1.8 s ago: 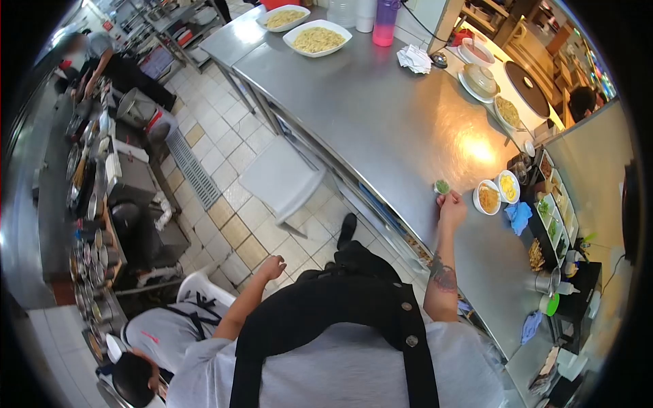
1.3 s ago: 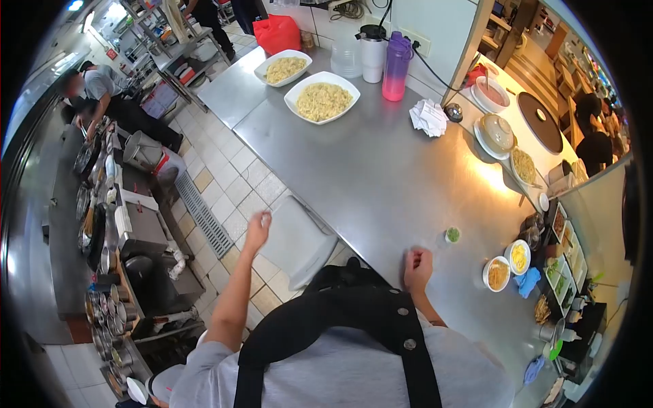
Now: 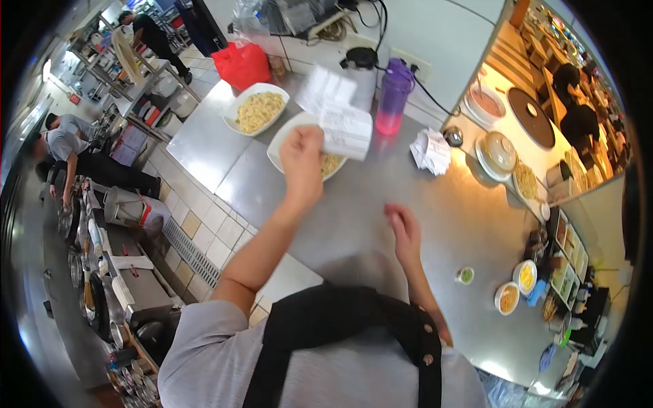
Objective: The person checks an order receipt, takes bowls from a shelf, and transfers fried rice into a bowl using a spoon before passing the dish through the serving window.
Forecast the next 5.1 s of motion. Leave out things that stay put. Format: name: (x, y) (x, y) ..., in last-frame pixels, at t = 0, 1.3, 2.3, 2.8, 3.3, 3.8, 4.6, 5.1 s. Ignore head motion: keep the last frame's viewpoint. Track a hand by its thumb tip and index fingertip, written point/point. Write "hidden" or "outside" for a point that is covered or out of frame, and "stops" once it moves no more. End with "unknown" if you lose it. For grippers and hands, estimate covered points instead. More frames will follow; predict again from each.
white paper order receipt: (346, 133) (368, 217) hidden hidden hidden hidden hidden hidden
white paper order receipt: (324, 92) (353, 203) (290, 263) (250, 321) (266, 343) (330, 376) (350, 403) outside
left hand: (317, 129)/(320, 134) (350, 217)/(378, 233) (290, 270)/(289, 265) (250, 321)/(245, 320) (267, 346)/(263, 346) (331, 384)/(327, 377) (348, 405)/(344, 403) outside
right hand: (391, 215)/(389, 208) (377, 210)/(370, 210) unknown

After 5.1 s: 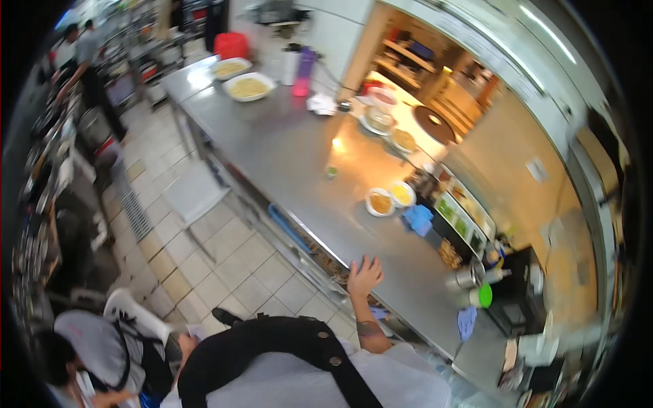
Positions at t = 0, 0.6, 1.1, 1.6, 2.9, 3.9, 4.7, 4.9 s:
white paper order receipt: (196, 333) (156, 296) (116, 225) (95, 169) (159, 53) (176, 13) (161, 1) (162, 0)
left hand: (194, 334)/(193, 335) (152, 297)/(155, 302) (110, 224)/(114, 226) (88, 170)/(92, 168) (155, 53)/(158, 54) (165, 41)/(166, 43) (182, 41)/(183, 43) (184, 43)/(184, 44)
right hand: (354, 265)/(366, 256) (258, 194)/(269, 169) (257, 187)/(262, 163) (219, 149)/(227, 144) (165, 47)/(165, 49) (178, 10)/(177, 11) outside outside

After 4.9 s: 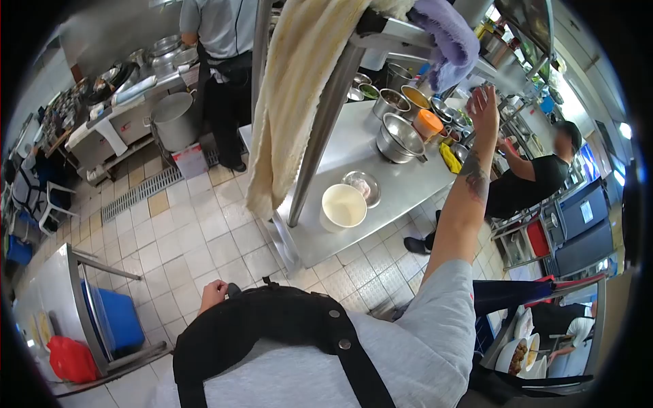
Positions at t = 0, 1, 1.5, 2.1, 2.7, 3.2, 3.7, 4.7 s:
left hand: (225, 286)/(225, 286) (167, 322)/(169, 324) (42, 213)/(41, 202) unknown
right hand: (493, 88)/(484, 86) (138, 251)/(125, 235) (146, 213)/(145, 211) (70, 182)/(68, 185) (71, 180)/(72, 181) (45, 189)/(46, 190) (31, 217)/(33, 218) (13, 257)/(14, 258)

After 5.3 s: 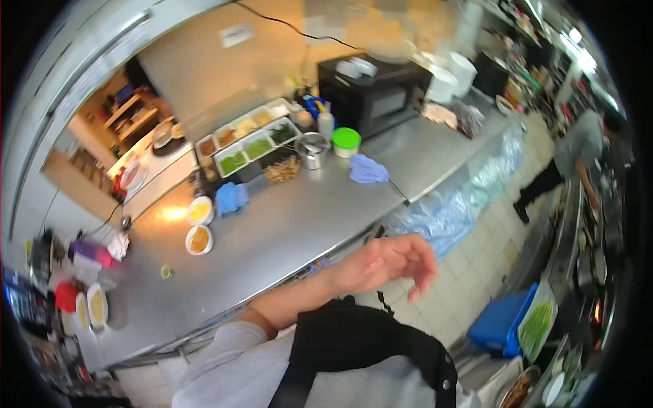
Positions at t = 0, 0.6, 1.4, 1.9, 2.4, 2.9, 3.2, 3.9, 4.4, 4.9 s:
plastic bag of dark red food: (468, 119) (468, 119) (468, 119) (468, 119) (468, 119) (468, 119) (464, 119) (494, 210) (503, 353) (540, 404)
left hand: (375, 239)/(429, 278) (547, 137)/(579, 190) (555, 187)/(553, 193) (466, 196)/(467, 200) (399, 306)/(387, 299) (359, 355)/(355, 355) (403, 305)/(398, 307) (409, 241)/(403, 242) (443, 263)/(437, 263) (472, 299)/(466, 299)
right hand: (407, 332)/(406, 332) (440, 284)/(440, 284) (441, 289)/(438, 292) (457, 291)/(458, 294) (426, 278)/(421, 279) (462, 167)/(460, 167) (475, 115)/(482, 104) (511, 214)/(511, 212) (514, 356)/(517, 354) outside

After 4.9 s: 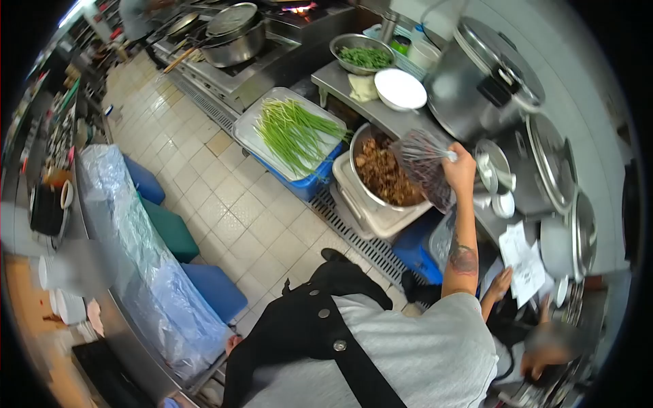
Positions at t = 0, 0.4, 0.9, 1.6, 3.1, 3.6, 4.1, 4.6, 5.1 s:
plastic bag of dark red food: (425, 166) (435, 147) hidden hidden hidden hidden hidden hidden hidden
left hand: (245, 314)/(248, 315) (309, 339)/(309, 341) (342, 371)/(344, 372) (409, 407)/(410, 404) outside outside outside outside unknown
right hand: (448, 158)/(452, 152) (435, 129)/(441, 110) (229, 307)/(232, 297) outside outside outside outside outside unknown

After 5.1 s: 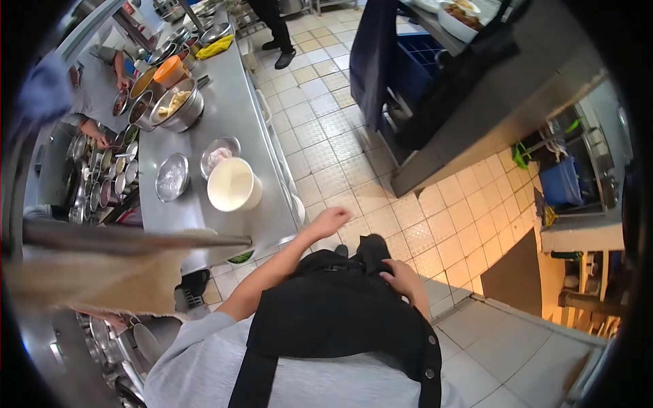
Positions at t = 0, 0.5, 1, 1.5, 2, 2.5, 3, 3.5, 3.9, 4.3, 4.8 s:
stack of white square bowls: hidden (240, 93) (240, 93) (232, 94) (235, 96) (259, 98) (298, 59) (282, 43) (293, 101) (318, 211) (300, 372)
left hand: (350, 217)/(348, 218) (324, 112)/(322, 117) (249, 85)/(251, 105) (234, 92)/(230, 99) (237, 97)/(232, 101) (253, 101)/(254, 106) (291, 58)/(291, 62) (286, 32)/(271, 51) (319, 91)/(306, 121) (360, 217)/(352, 251) (329, 402)/(327, 403)
right hand: (381, 275)/(384, 261) (392, 119)/(390, 114) (335, 82)/(334, 84) (261, 74)/(261, 79) (239, 79)/(240, 89) (255, 76)/(256, 86) (283, 37)/(282, 47) (267, 26)/(269, 37) (267, 85)/(276, 100) (286, 209)/(301, 222) (267, 376)/(282, 377)

